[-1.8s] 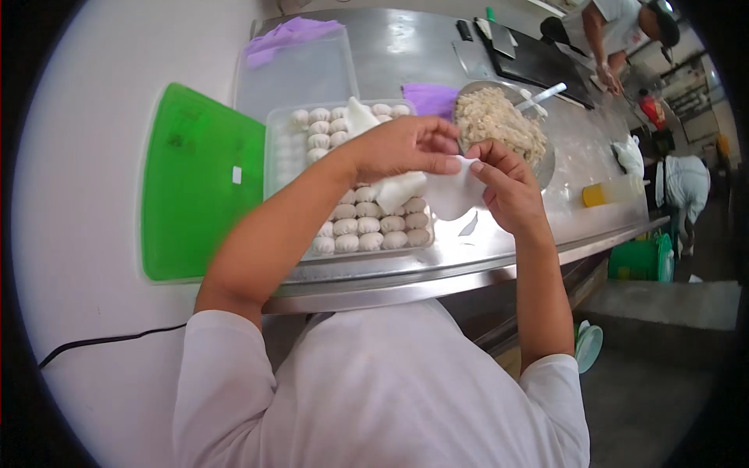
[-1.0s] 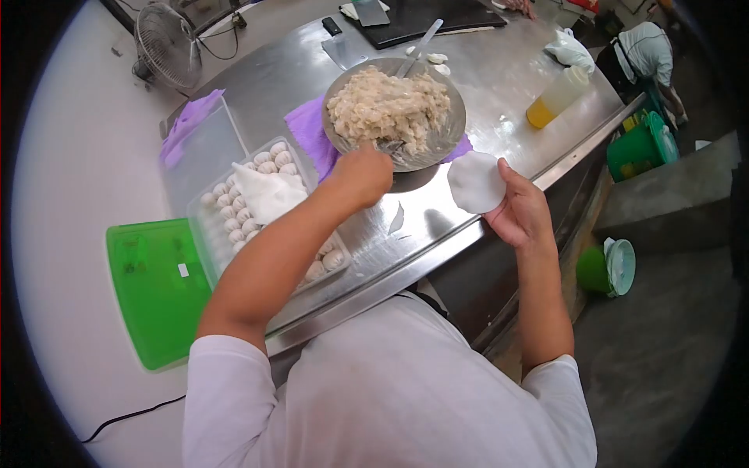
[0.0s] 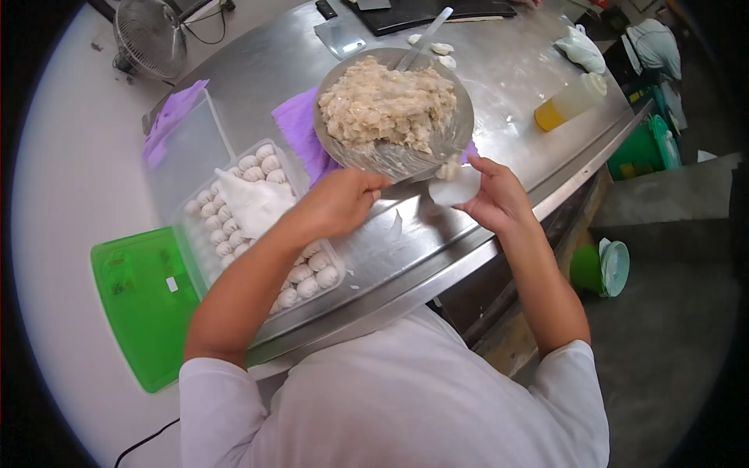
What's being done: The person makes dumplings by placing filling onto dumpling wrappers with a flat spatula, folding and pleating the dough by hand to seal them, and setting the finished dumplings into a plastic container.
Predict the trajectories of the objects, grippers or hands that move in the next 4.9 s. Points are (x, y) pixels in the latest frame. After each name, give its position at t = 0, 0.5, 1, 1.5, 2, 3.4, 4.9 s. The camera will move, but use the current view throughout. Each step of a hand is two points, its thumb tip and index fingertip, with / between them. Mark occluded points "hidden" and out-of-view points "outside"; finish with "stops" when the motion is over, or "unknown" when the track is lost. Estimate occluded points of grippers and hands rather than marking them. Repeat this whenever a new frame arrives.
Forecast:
round white dumpling wrapper: (454, 187) (455, 183) (457, 191) (456, 189) (418, 202) (290, 447) (301, 452)
flat metal spatula: (412, 178) (413, 176) (407, 184) (371, 155) (338, 149) stops
left hand: (371, 197)/(390, 187) (368, 185)/(387, 178) (355, 203)/(387, 189) (330, 173)/(349, 163) (390, 192)/(403, 189) (327, 459)/(288, 442) (322, 462)/(296, 454)
right hand: (469, 157)/(450, 157) (472, 154)/(448, 154) (482, 155)/(452, 155) (469, 165)/(449, 165) (424, 242)/(418, 190) (319, 448)/(304, 444) (319, 450)/(309, 452)

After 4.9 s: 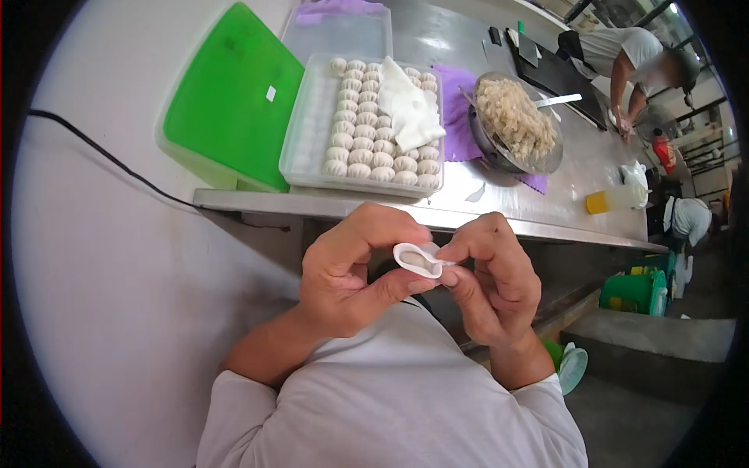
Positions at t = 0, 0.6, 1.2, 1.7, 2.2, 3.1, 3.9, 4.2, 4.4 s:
round white dumpling wrapper: (420, 260) (511, 197) (453, 120) (401, 104) (418, 83) (318, 51) (324, 59) (327, 62) hidden
left hand: (436, 288)/(432, 248) (510, 207)/(504, 177) (444, 130)/(445, 112) (386, 88)/(409, 99) (418, 88)/(422, 72) (317, 54)/(314, 43) (322, 68)/(321, 48) (325, 67)/(324, 45) (359, 65)/(354, 45)
right hand: (438, 271)/(448, 253) (520, 203)/(522, 191) (460, 136)/(469, 125) (416, 123)/(421, 100) (430, 76)/(436, 94) (336, 61)/(331, 57) (354, 45)/(356, 43) (406, 51)/(409, 48) (417, 86)/(421, 81)

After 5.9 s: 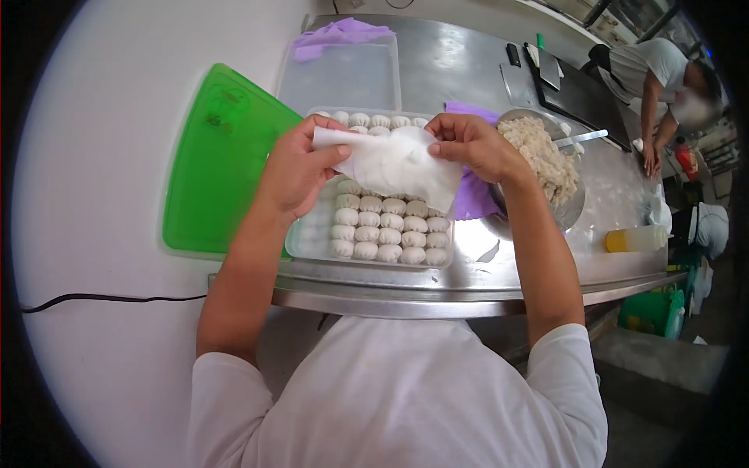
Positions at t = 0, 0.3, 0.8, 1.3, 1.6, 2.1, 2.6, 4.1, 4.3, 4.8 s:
round white dumpling wrapper: hidden hidden hidden (347, 183) (351, 182) (340, 163) (329, 158) (436, 165) (510, 221) (577, 261)
stack of white dumpling wrappers: (396, 164) (382, 177) (382, 176) (378, 189) (371, 165) (392, 158) (360, 196) (553, 182) stops
left hand: (347, 147)/(347, 135) (342, 162)/(340, 148) (346, 170)/(347, 160) (351, 178)/(352, 155) (354, 180)/(355, 155) (327, 158)/(330, 136) (324, 149)/(327, 131) (432, 177)/(437, 164) (518, 192)/(521, 180) (499, 176)/(500, 172)
right hand: (430, 152)/(424, 142) (413, 159)/(406, 149) (420, 146)/(410, 139) (363, 173)/(374, 169) (372, 171)/(375, 165) (416, 142)/(416, 133) (377, 192)/(376, 178) (475, 162)/(447, 184) (528, 202)/(508, 195) (599, 252)/(583, 243)

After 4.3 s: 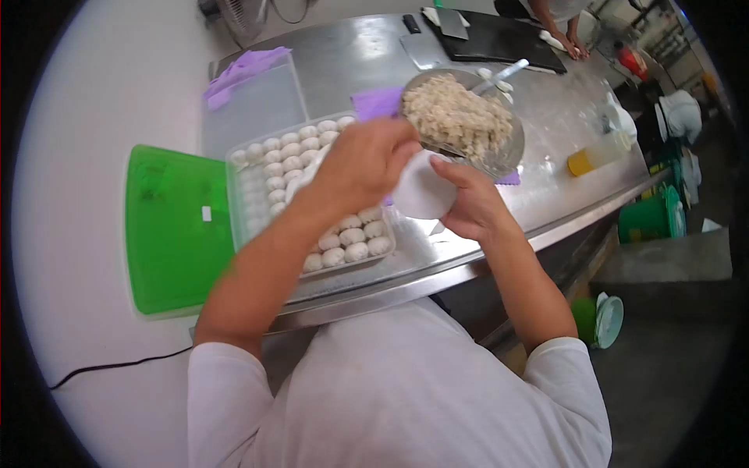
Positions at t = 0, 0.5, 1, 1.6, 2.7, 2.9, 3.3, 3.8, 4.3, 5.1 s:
round white dumpling wrapper: (423, 185) (529, 198) (526, 195) (500, 197) (503, 183) (499, 184) (490, 180) (476, 193) (454, 279) (318, 450)
flat metal spatula: (442, 150) (430, 151) (436, 154) (449, 178) (469, 172) (470, 173) (420, 152) stops
left hand: (414, 153)/(416, 141) (414, 145)/(417, 140) (420, 150)/(438, 140) (430, 170)/(446, 167) (427, 165)/(453, 156) (435, 164)/(455, 159) (475, 164)/(476, 170) (490, 229)/(476, 185) (484, 283)/(471, 249) (350, 455)/(320, 438)
right hand: (435, 159)/(415, 160) (550, 180)/(530, 177) (546, 177)/(527, 175) (517, 173)/(500, 172) (528, 162)/(502, 159) (521, 159)/(495, 160) (510, 157)/(488, 154) (503, 221)/(494, 172) (494, 277)/(489, 224) (340, 453)/(336, 451)

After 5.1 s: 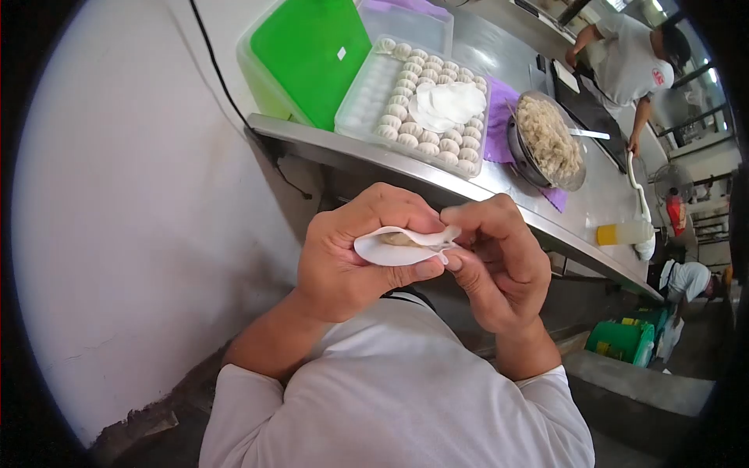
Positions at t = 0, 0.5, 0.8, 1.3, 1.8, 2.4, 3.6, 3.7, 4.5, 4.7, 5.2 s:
round white dumpling wrapper: (404, 245) (374, 245) (381, 247) (396, 260) (402, 253) (479, 166) (405, 27) (405, 43) hidden hidden hidden
stack of white dumpling wrappers: (447, 105) (447, 105) (447, 105) (447, 105) (447, 105) (447, 105) (442, 103) (439, 107) (436, 113) (429, 118) (438, 113)
left hand: (437, 272)/(427, 221) (396, 272)/(389, 232) (394, 276)/(386, 235) (388, 274)/(384, 245) (389, 257)/(391, 228) (464, 132)/(477, 131) (402, 27)/(402, 14) (402, 45)/(405, 33) (416, 46)/(416, 34) (442, 52)/(438, 41) (427, 44)/(418, 40)
right hand: (444, 251)/(451, 237) (408, 270)/(414, 253) (406, 271)/(410, 253) (403, 273)/(414, 259) (408, 258)/(416, 241) (500, 168)/(505, 142) (473, 58)/(473, 69) (471, 67)/(471, 76) (454, 89)/(463, 91) (437, 95)/(448, 94) (462, 88)/(465, 95)

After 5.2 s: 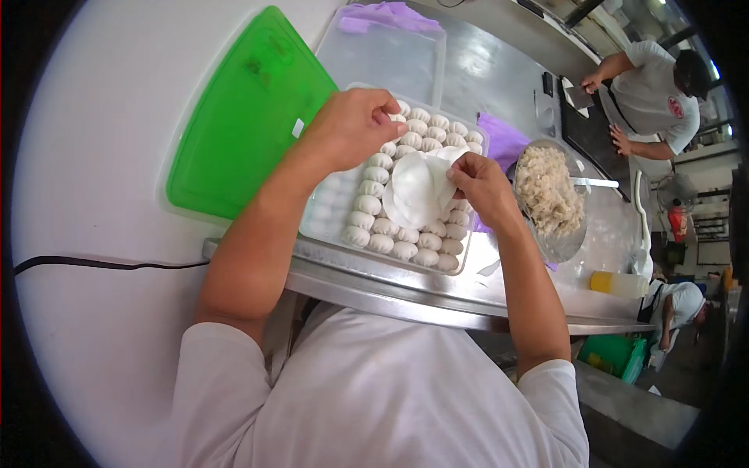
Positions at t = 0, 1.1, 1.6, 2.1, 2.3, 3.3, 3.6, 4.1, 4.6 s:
round white dumpling wrapper: hidden hidden (448, 173) (504, 196) (562, 228) (569, 291) (568, 291) (550, 284) (552, 274)
stack of white dumpling wrappers: (421, 187) (422, 194) (414, 203) (505, 181) stops
flat metal spatula: (515, 199) (515, 199) (515, 199) (515, 199) (515, 199) (522, 211) (524, 215) (520, 217) (525, 237)
left hand: (401, 129)/(391, 115) (429, 176)/(423, 159) (426, 176)/(423, 162) (506, 194)/(506, 177) (567, 242)/(564, 226) (526, 210)/(531, 207) (523, 220)/(525, 214) (517, 206)/(524, 209) (526, 214)/(532, 213)
right hand: (449, 171)/(453, 178) (446, 179)/(445, 177) (452, 173)/(455, 171) (521, 188)/(519, 168) (570, 247)/(545, 219) (588, 292)/(572, 278) (587, 288)/(574, 276) (572, 274)/(557, 265) (571, 269)/(558, 260)

